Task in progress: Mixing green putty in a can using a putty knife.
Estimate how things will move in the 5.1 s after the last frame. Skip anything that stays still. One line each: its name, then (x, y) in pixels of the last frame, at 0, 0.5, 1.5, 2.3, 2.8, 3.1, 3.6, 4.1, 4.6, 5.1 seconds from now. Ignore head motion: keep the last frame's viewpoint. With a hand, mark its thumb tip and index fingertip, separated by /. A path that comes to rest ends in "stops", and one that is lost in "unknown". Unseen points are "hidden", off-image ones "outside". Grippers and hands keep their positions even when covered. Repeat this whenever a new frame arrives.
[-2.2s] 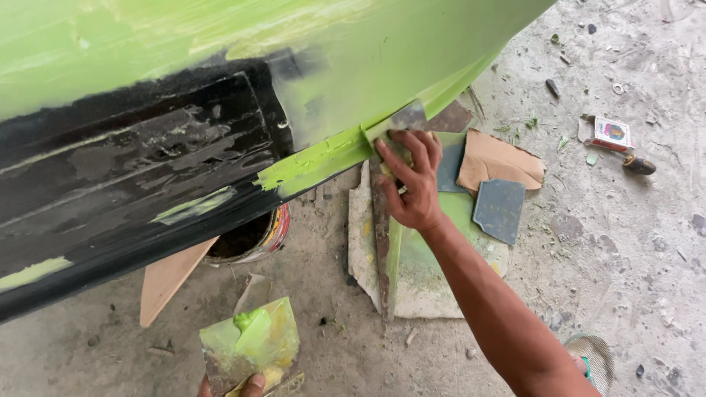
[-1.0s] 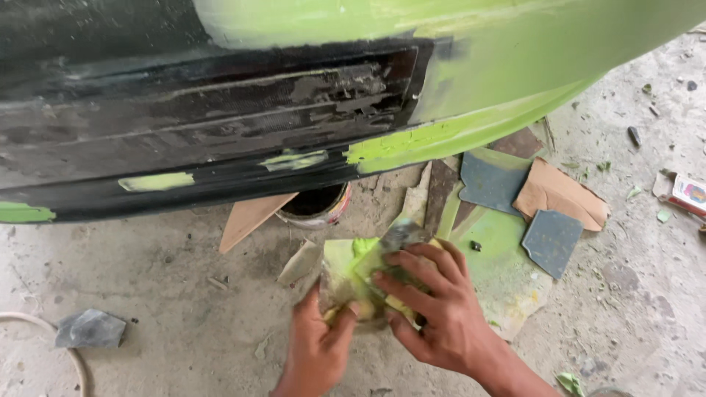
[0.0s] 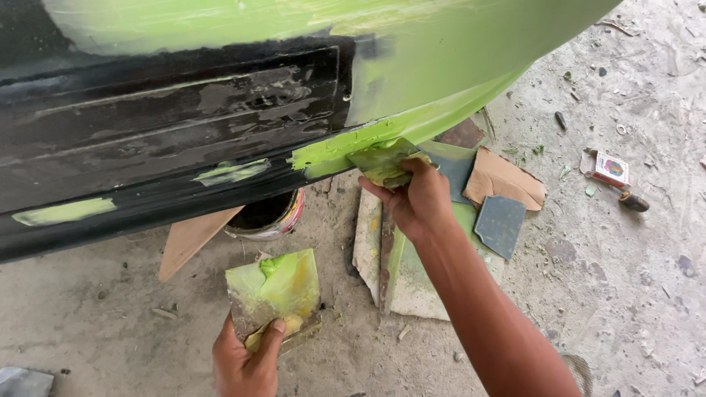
wide putty scraper stained green and yellow: (275, 298) (279, 298) (296, 304) (288, 302) (321, 311) (304, 306) (251, 315) (228, 309) (230, 310) (237, 308)
putty scraper with yellowish grip: (390, 163) (398, 158) (403, 193) (412, 248) (361, 277) (375, 251) (320, 201) (319, 215) (309, 192) (330, 177)
left hand: (279, 321)/(262, 296) (282, 321)/(266, 294) (291, 327)/(291, 301) (280, 325)/(270, 286) (338, 329)/(322, 280) (306, 328)/(305, 298) (248, 333)/(230, 304) (227, 327)/(206, 299) (229, 327)/(223, 302) (236, 326)/(221, 297)
right hand: (400, 162)/(395, 157) (414, 159)/(405, 148) (418, 233)/(398, 206) (425, 255)/(415, 246) (356, 277)/(381, 281) (394, 266)/(375, 258) (295, 229)/(302, 201) (339, 213)/(323, 199) (335, 188)/(315, 176) (355, 167)/(332, 153)

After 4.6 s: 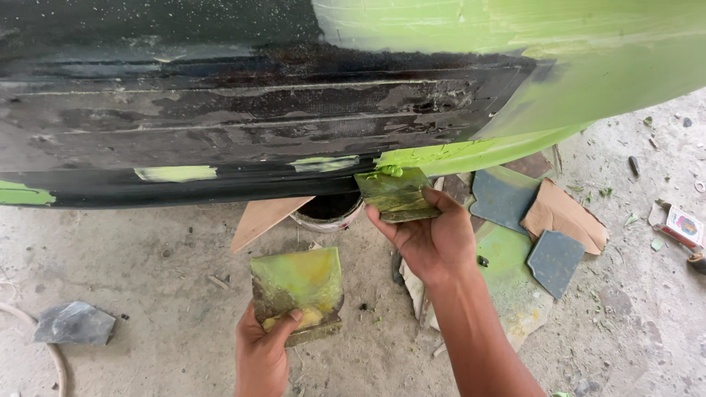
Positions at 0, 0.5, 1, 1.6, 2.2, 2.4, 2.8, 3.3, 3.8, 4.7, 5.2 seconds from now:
wide putty scraper stained green and yellow: (297, 292) (304, 292) (366, 308) (385, 318) (384, 313) (380, 311) (378, 313) (376, 308) (384, 314) (367, 308) (431, 324)
putty scraper with yellowish grip: (397, 194) (424, 184) (431, 294) (504, 263) (500, 297) (500, 294) (493, 278) (495, 280) (531, 298) (509, 274) (520, 309)
left hand: (296, 308)/(289, 284) (303, 308)/(288, 279) (369, 325)/(371, 295) (367, 334)/(366, 296) (366, 328)/(365, 295) (363, 326)/(360, 291) (363, 329)/(364, 289) (357, 326)/(358, 284) (358, 331)/(356, 285) (347, 328)/(350, 283) (407, 337)/(421, 302)
right hand: (424, 194)/(405, 180) (453, 178)/(431, 161) (459, 314)/(428, 309) (516, 272)/(511, 259) (508, 311)/(502, 296) (511, 307)/(511, 293) (504, 295)/(492, 277) (509, 293)/(497, 268) (543, 310)/(536, 293) (516, 274)/(506, 261) (491, 289)/(461, 269)

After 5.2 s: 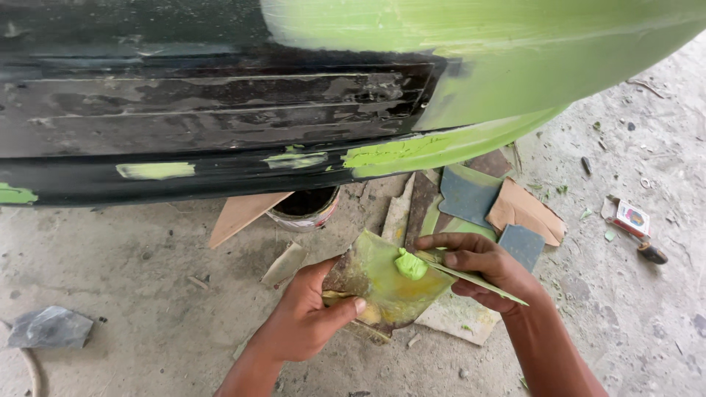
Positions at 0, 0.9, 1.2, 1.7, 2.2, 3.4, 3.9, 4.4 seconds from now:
wide putty scraper stained green and yellow: (386, 285) (392, 288) (388, 298) (366, 280) (317, 245) (325, 322) (342, 313) (348, 307)
putty scraper with yellowish grip: (469, 277) (419, 263) (410, 249) (430, 276) (437, 241) (410, 247) (400, 266) (431, 265)
left hand: (365, 295)/(379, 268) (377, 297)/(386, 281) (376, 309)/(387, 293) (349, 291)/(356, 270) (319, 270)/(299, 238) (319, 312)/(340, 313) (339, 305)/(349, 282) (331, 317)/(335, 289)
right hand: (444, 260)/(419, 247) (416, 252)/(399, 236) (416, 240)/(413, 219) (415, 263)/(390, 249) (445, 247)/(446, 225) (412, 255)/(416, 239) (407, 270)/(403, 244) (437, 267)/(421, 264)

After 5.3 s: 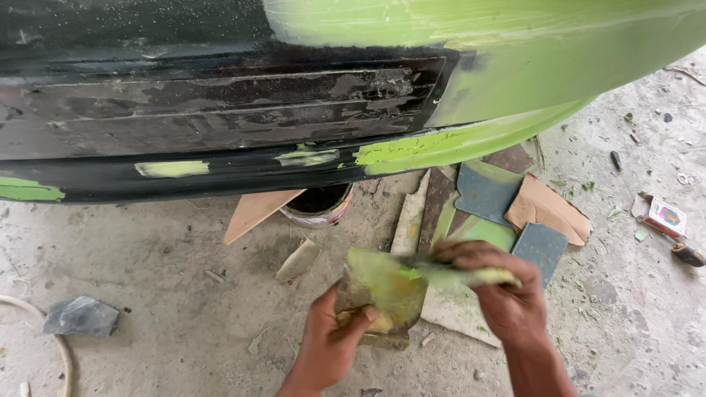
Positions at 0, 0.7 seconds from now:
wide putty scraper stained green and yellow: (382, 296) (366, 292)
putty scraper with yellowish grip: (458, 272) (472, 271)
left hand: (376, 310)/(380, 295) (358, 305)/(350, 281)
right hand: (464, 269)/(461, 264) (487, 282)/(479, 277)

